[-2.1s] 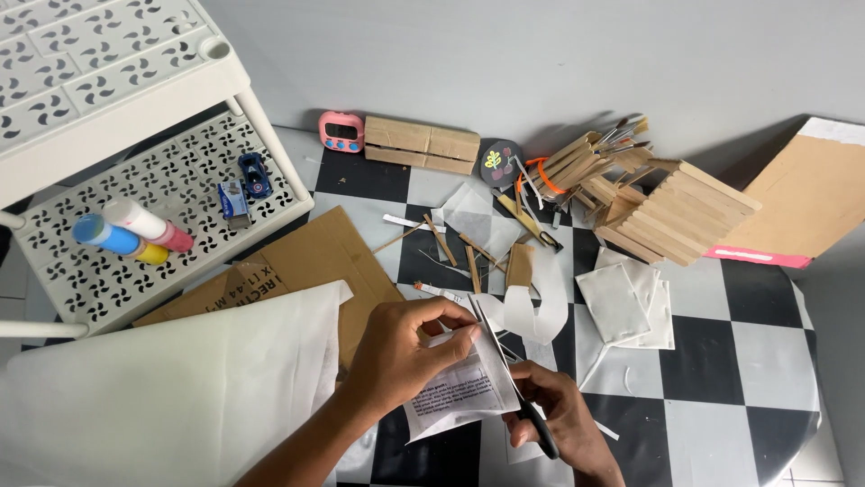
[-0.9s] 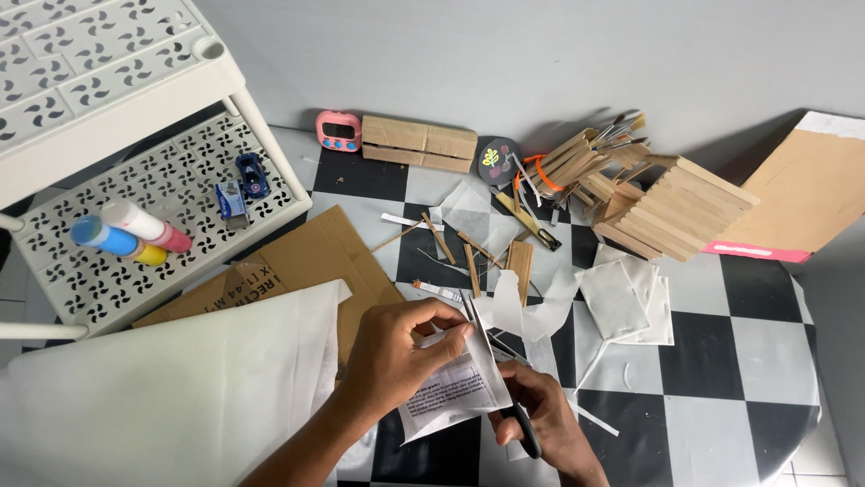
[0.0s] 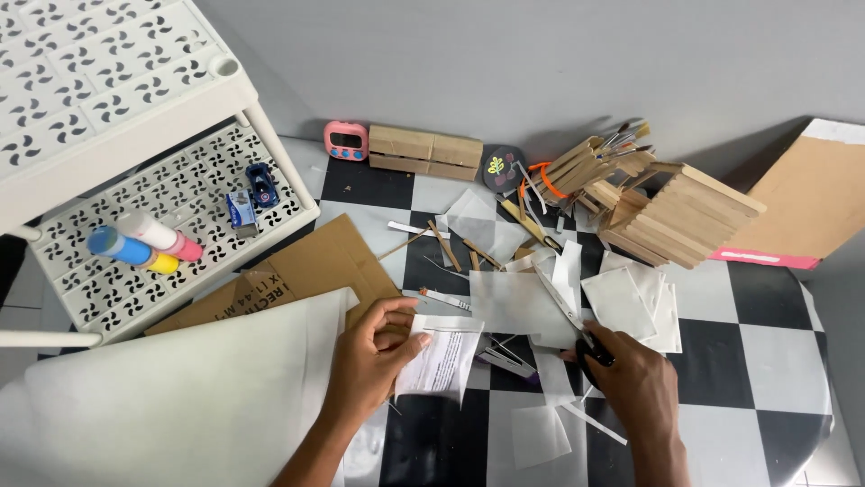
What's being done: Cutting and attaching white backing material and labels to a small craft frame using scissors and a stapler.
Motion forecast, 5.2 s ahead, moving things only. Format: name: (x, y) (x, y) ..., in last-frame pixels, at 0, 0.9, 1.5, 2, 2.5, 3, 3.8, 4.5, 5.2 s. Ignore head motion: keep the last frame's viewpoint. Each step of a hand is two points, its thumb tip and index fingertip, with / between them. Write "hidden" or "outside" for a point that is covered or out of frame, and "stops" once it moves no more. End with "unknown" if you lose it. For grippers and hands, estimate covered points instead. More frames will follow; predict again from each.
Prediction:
white fabric pouch with printed label: (439, 356) (455, 349) (453, 341) (451, 357) (445, 353) (439, 357) (439, 340) (445, 298) (444, 329)
left hand: (426, 345)/(417, 307) (423, 343)/(425, 326) (435, 364)/(435, 343) (442, 336)/(444, 330) (440, 318)/(440, 317) (424, 313)/(435, 316) (422, 302)/(429, 297) (476, 358)/(489, 340) (465, 358)/(457, 333)
right hand: (573, 353)/(590, 327) (510, 348)/(498, 328) (500, 324)/(489, 325) (463, 326)/(462, 321) (452, 311)/(448, 303) (446, 305)/(441, 308) (456, 328)/(438, 291) (492, 346)/(481, 342) (495, 347)/(483, 341)

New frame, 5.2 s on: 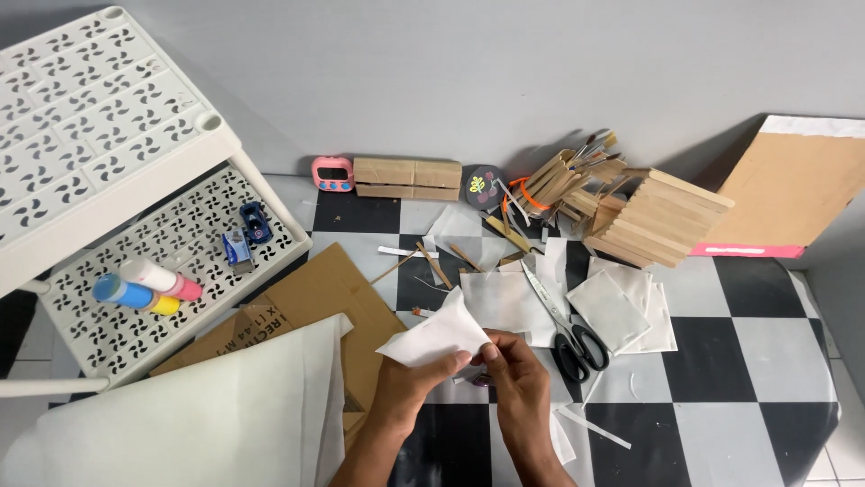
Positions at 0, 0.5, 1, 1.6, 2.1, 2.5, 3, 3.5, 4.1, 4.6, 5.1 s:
white fabric pouch with printed label: (438, 335) (414, 324) (395, 313) (402, 319) (403, 321) (428, 303) (434, 293) (442, 297) (418, 291) (462, 324) (467, 361)
small purple stapler: (476, 377) (476, 377) (468, 332) (444, 316) (452, 319) (472, 331) (468, 325) (474, 326) (457, 344) (466, 351) (466, 351)
left hand: (458, 362)/(451, 338) (441, 340)/(426, 320) (424, 329)/(411, 305) (430, 340)/(427, 321) (431, 341)/(426, 322) (451, 361)/(432, 304) (478, 329)/(477, 305) (464, 323)/(462, 309) (409, 322)/(412, 302) (404, 326)/(389, 287) (459, 347)/(456, 317)
right hand: (488, 349)/(476, 344) (493, 340)/(488, 333) (465, 356)/(474, 322) (444, 352)/(451, 323) (446, 351)/(449, 326) (475, 331)/(469, 314) (474, 327)/(466, 314) (481, 326)/(476, 316) (442, 363)/(462, 324) (494, 332)/(488, 313) (485, 341)/(485, 319)

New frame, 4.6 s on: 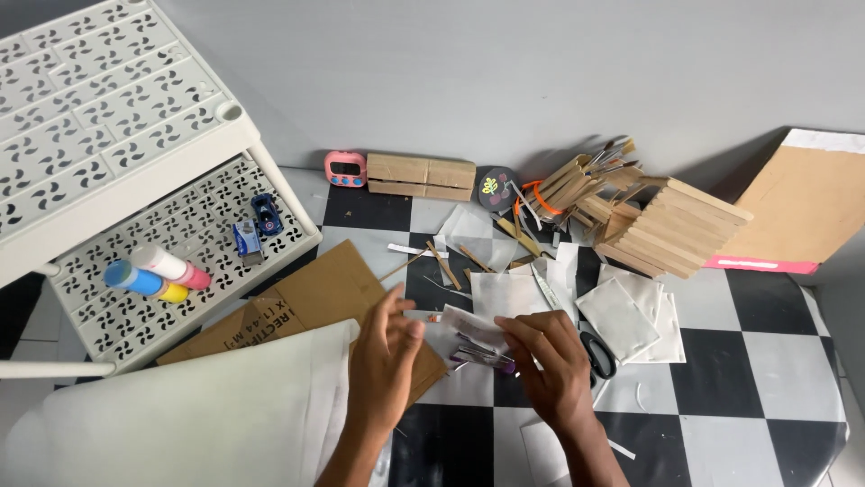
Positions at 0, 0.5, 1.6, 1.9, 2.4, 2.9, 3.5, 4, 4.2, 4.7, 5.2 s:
white fabric pouch with printed label: (473, 329) (477, 366) (465, 404) (458, 393) (456, 312) (442, 311) (439, 308) (434, 307) (425, 307) (416, 311) (431, 308)
left hand: (416, 328)/(399, 289) (470, 352)/(467, 322) (471, 372)/(475, 348) (427, 311)/(467, 340) (489, 393)/(476, 332) (487, 341)/(477, 318) (482, 338)/(479, 324) (472, 335)/(463, 320) (462, 331)/(457, 318) (457, 330)/(456, 320) (470, 336)/(475, 308)
right hand: (505, 338)/(500, 319) (495, 347)/(495, 325) (487, 362)/(488, 359) (492, 349)/(490, 343) (515, 319)/(514, 312) (501, 330)/(496, 328) (498, 330)/(492, 331) (486, 337)/(491, 334) (483, 337)/(482, 329) (468, 344)/(470, 333) (483, 343)/(484, 333)

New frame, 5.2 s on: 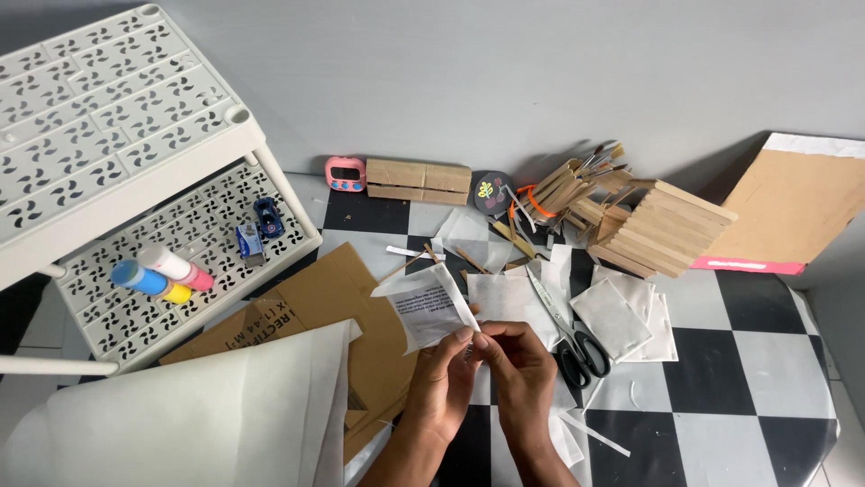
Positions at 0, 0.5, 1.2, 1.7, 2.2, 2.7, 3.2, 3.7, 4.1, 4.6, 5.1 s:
white fabric pouch with printed label: (427, 307) (464, 289) (458, 288) (468, 297) (441, 291) (453, 302) (459, 312) (466, 317) (465, 318) (471, 311) (457, 309)
small purple stapler: (482, 350) (482, 350) (482, 350) (472, 350) (466, 350) (460, 354) (462, 353) (461, 359) (461, 360) (462, 351) (454, 350)
left hand: (465, 334)/(471, 307) (470, 334)/(475, 336) (457, 342)/(461, 345) (457, 355)/(459, 354) (435, 345)/(434, 347) (446, 353)/(447, 348) (454, 356)/(447, 352) (450, 354)/(443, 355) (450, 353)/(442, 357) (475, 370)/(466, 345) (444, 345)/(445, 330)
right hand: (478, 340)/(479, 331) (496, 330)/(499, 330) (474, 351)/(495, 334) (468, 352)/(468, 359) (447, 369)/(462, 333) (455, 369)/(463, 349) (455, 371)/(466, 353) (453, 376)/(465, 358) (452, 375)/(465, 358) (459, 357)/(467, 348) (447, 358)/(455, 350)

